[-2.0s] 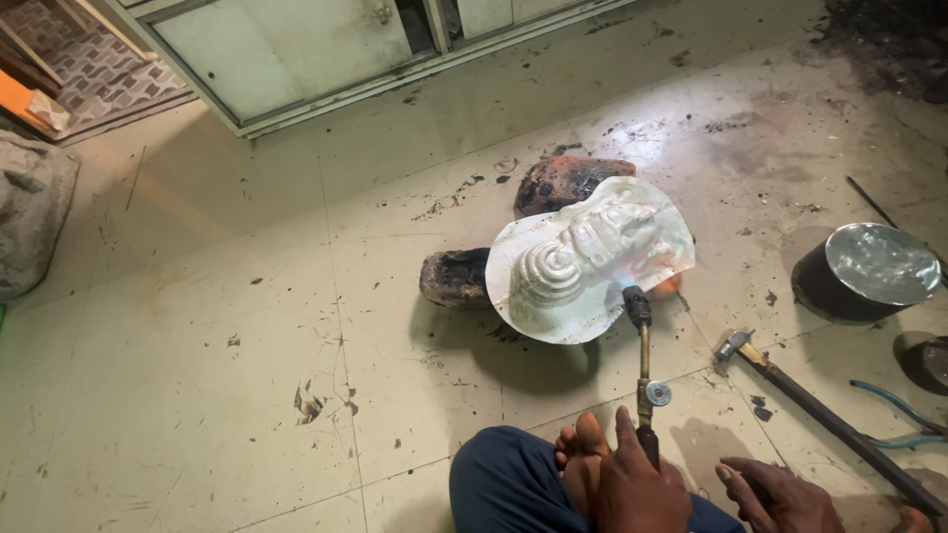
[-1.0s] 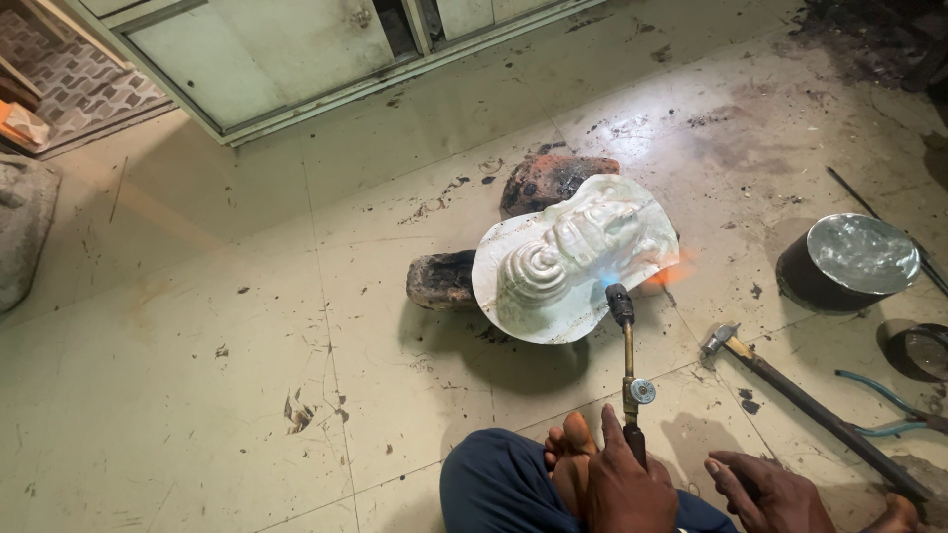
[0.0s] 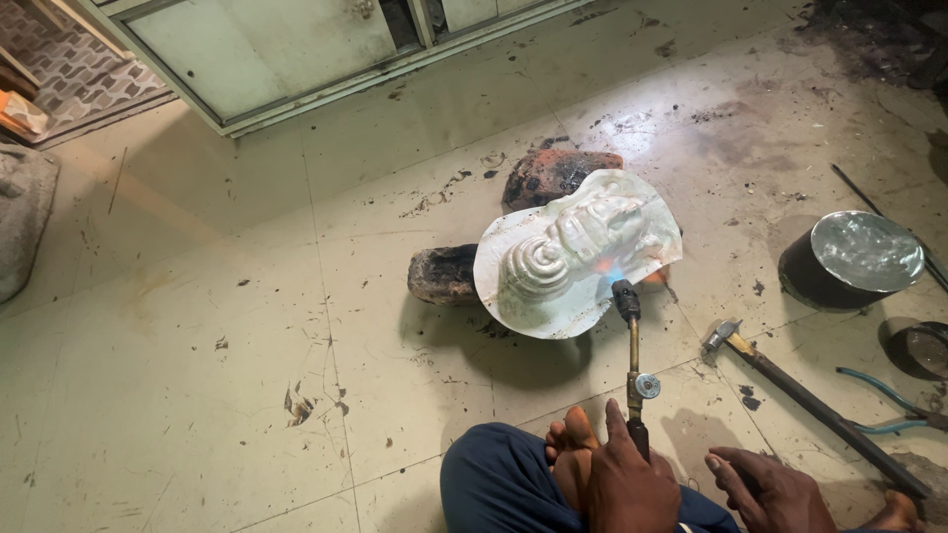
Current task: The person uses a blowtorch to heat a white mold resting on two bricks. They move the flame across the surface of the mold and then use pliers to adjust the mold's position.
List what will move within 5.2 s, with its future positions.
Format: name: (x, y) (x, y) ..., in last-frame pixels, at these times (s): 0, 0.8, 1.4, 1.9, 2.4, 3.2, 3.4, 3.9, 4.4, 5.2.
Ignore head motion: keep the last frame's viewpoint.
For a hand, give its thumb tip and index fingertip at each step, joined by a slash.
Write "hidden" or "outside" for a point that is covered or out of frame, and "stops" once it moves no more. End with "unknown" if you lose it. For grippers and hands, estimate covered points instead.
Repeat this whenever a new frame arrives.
brass blowtorch with black nozzle: (635, 378) (653, 359) (665, 325) (667, 345) (665, 348) (670, 343) (674, 331) (670, 323) (680, 329) (671, 327)
left hand: (654, 458)/(601, 407) (662, 437)/(615, 387) (677, 404)/(626, 356) (680, 428)/(640, 384) (679, 427)/(623, 379) (681, 423)/(635, 380) (686, 404)/(633, 361) stops

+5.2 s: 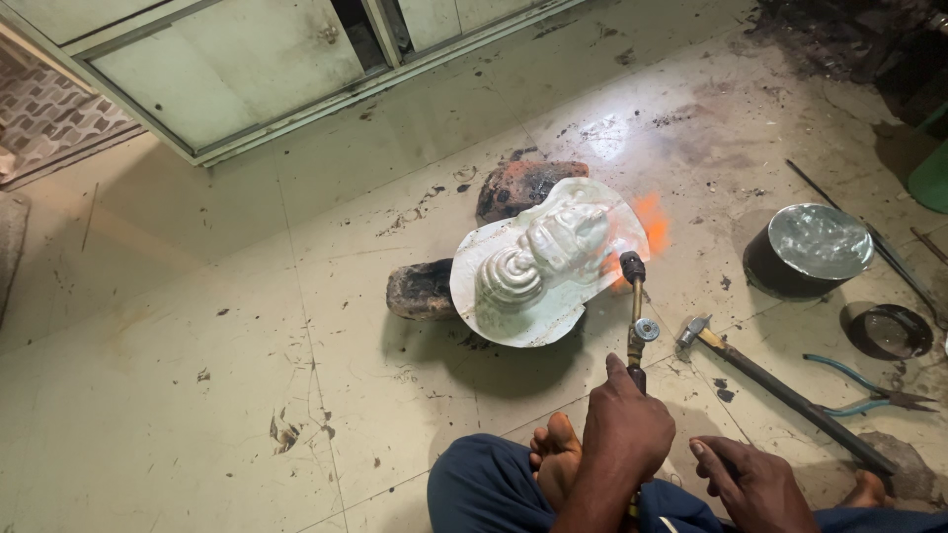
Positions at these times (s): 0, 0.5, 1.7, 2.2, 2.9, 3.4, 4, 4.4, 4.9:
brass blowtorch with black nozzle: (635, 326) (626, 324) (608, 371) stops
left hand: (651, 400)/(600, 360) (642, 401)/(591, 361) (623, 452)/(574, 403) (622, 455)/(572, 408) stops

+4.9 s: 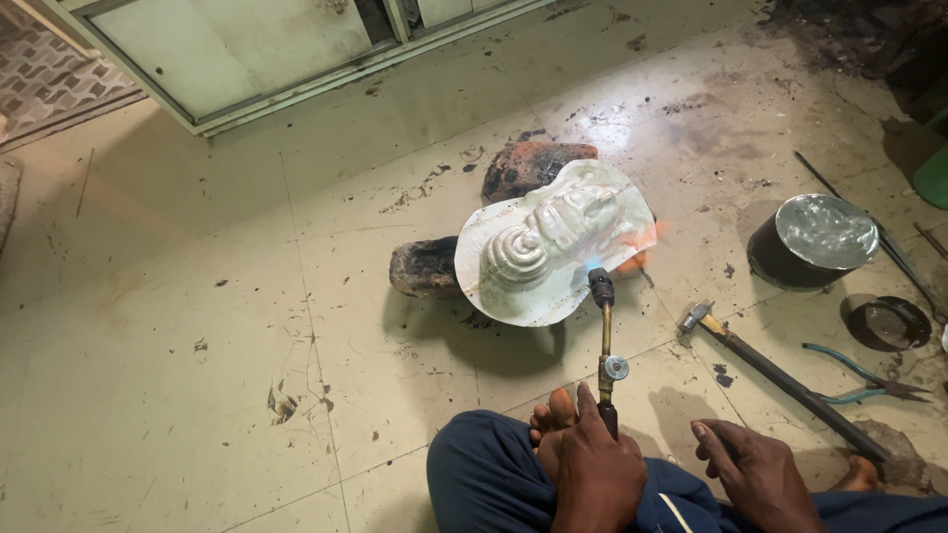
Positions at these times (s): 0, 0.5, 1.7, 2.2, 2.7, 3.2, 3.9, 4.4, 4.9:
brass blowtorch with black nozzle: (607, 360) (605, 360) (606, 357) (611, 356) (611, 356) (615, 356) (573, 377) (594, 363) (610, 323)
teal-handled pliers: (871, 383) (871, 383) (871, 383) (871, 383) (871, 383) (871, 383) (852, 401) (867, 394) (917, 408)
left hand: (625, 440)/(568, 389) (622, 439)/(568, 389) (621, 436)/(574, 388) (626, 439)/(579, 387) (625, 435)/(579, 384) (630, 434)/(580, 382) (579, 451)/(551, 397) (600, 439)/(569, 381) (618, 395)/(579, 351)
right hand: (698, 430)/(701, 431) (696, 429)/(702, 428) (603, 386)/(612, 356) (586, 357)/(608, 356) (594, 362)/(606, 353) (710, 400)/(730, 376) (818, 395)/(852, 432) (859, 388)/(848, 404) (911, 396)/(887, 393)

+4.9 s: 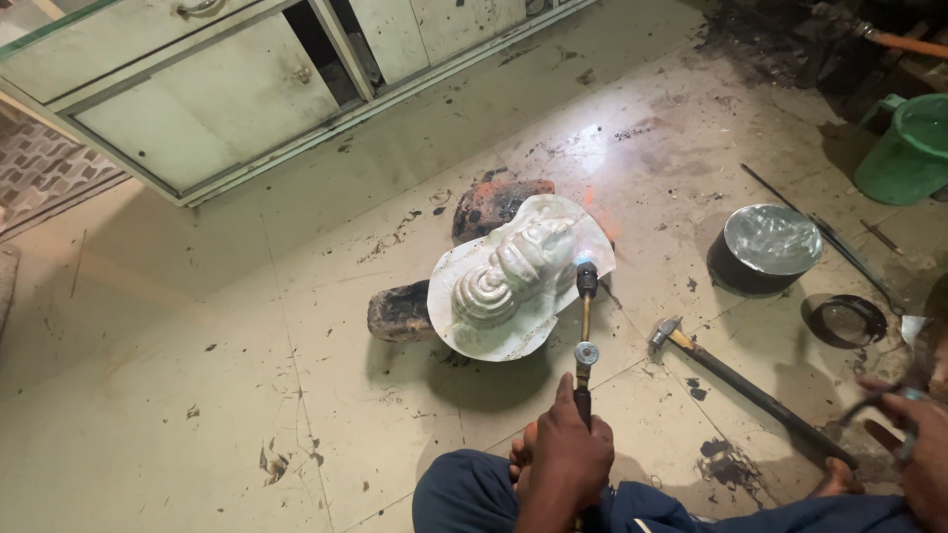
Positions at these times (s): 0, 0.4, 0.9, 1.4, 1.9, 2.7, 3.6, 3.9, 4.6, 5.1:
brass blowtorch with black nozzle: (584, 349) (561, 367) (529, 396) (505, 402) (517, 393) (558, 406) stops
white embossed face mold: (517, 277) (517, 277) (517, 277) (516, 273) (546, 242) stops
teal-handled pliers: (896, 403) (619, 393) (564, 378) (562, 372) (645, 291) (705, 424) (671, 423) stops
left hand: (597, 421)/(558, 379) (573, 437)/(539, 392) (541, 474)/(507, 421) (519, 476)/(491, 428) (533, 465)/(501, 415) (563, 482)/(538, 431) (575, 481)/(542, 433) (579, 481)/(544, 433) (578, 486)/(538, 431) (574, 488)/(537, 430)
right hand: (888, 391)/(867, 390) (612, 403)/(617, 417) (566, 385)/(575, 401) (557, 374)/(560, 387) (648, 292)/(650, 299) (701, 432)/(716, 442) (547, 464)/(550, 403) (553, 445)/(552, 407) (607, 426)/(624, 386) (678, 453)/(688, 436)

